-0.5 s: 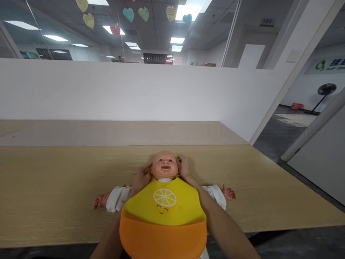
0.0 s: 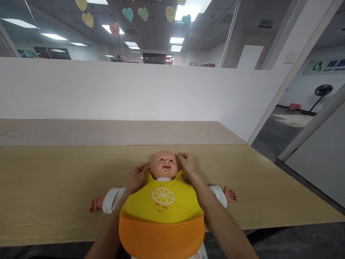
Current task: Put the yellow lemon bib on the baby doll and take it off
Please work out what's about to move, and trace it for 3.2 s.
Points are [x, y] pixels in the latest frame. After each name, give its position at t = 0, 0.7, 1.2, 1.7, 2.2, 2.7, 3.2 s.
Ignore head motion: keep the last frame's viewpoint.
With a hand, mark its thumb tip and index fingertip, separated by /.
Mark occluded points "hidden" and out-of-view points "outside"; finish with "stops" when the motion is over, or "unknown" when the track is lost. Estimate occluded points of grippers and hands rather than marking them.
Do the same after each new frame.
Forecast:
yellow lemon bib with orange pocket: [162, 213] [163, 215] [160, 216] [250, 180] [228, 152] [229, 175] [229, 175]
left hand: [150, 168]/[151, 165] [156, 179]/[160, 164] [135, 178]/[132, 162] [129, 216]/[131, 216] [131, 216]/[131, 220] [132, 216]/[131, 216] [131, 216]/[132, 214]
right hand: [177, 156]/[178, 156] [158, 176]/[159, 177] [176, 166]/[178, 166] [244, 111]/[248, 114] [247, 116]/[252, 117] [259, 171]/[260, 172] [267, 179]/[271, 177]

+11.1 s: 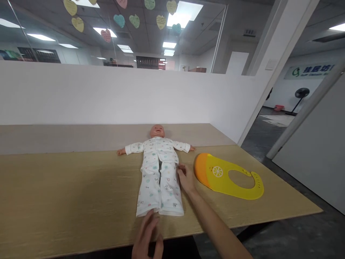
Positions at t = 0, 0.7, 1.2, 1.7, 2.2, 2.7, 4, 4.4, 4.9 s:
right hand: [180, 171]/[178, 165] [179, 171]/[177, 166] [178, 170]/[178, 164] [175, 163]/[174, 160] [176, 165]/[176, 160] [175, 166]/[176, 161] [207, 190]/[206, 185] [280, 208]/[282, 204] [244, 190]/[244, 186]

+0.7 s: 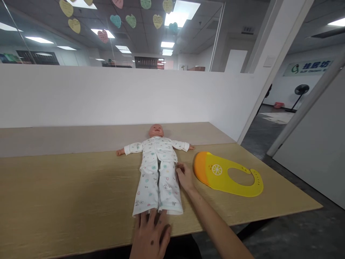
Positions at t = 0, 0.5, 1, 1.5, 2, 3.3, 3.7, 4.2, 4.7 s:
left hand: [165, 229]/[167, 211] [162, 231]/[165, 213] [142, 170]/[141, 167] [140, 166]/[142, 164] [138, 166]/[140, 166] [138, 169]/[137, 170] [138, 169]/[138, 170] [138, 170]/[138, 171] [136, 174]/[134, 164]
right hand: [179, 170]/[176, 165] [177, 169]/[177, 162] [174, 162]/[174, 159] [175, 164]/[175, 159] [174, 165]/[175, 160] [206, 188]/[206, 183] [280, 204]/[282, 201] [244, 188]/[243, 184] [235, 171]/[230, 167]

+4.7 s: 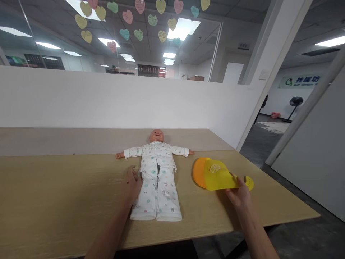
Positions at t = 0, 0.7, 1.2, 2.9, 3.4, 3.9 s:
yellow lemon bib with orange pocket: [217, 175] [177, 219] [163, 167] [156, 158] [158, 159] [159, 160]
baby doll in white pajamas: [157, 164] [157, 164] [157, 164] [156, 138] stops
left hand: [137, 177]/[135, 167] [130, 193]/[139, 188] [144, 139]/[146, 142] [148, 139]/[152, 137] stops
right hand: [234, 177]/[229, 173] [197, 178]/[183, 164] [186, 127]/[175, 128] [163, 138]/[163, 139] [160, 139]/[160, 139] [157, 138]/[157, 139]

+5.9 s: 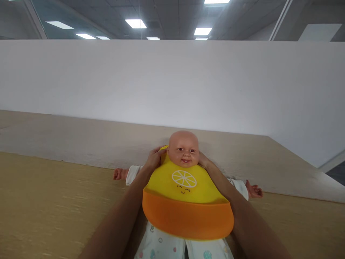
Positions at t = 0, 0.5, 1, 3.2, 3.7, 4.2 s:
left hand: [168, 150]/[168, 149] [168, 148]/[165, 153] [168, 151]/[172, 151] [168, 154]/[164, 155] [168, 152]/[166, 154] [169, 153]/[172, 147]

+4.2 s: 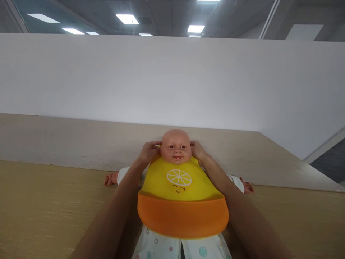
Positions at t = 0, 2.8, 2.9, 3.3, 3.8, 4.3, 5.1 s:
yellow lemon bib with orange pocket: [181, 194] [176, 185] [176, 184] [175, 180] [175, 176] stops
baby doll in white pajamas: [176, 150] [177, 215] stops
left hand: [164, 151]/[166, 146] [162, 151]/[165, 154] [162, 151]/[165, 153] [161, 158]/[161, 151] [158, 163]/[158, 158] [151, 167]/[153, 164] unknown

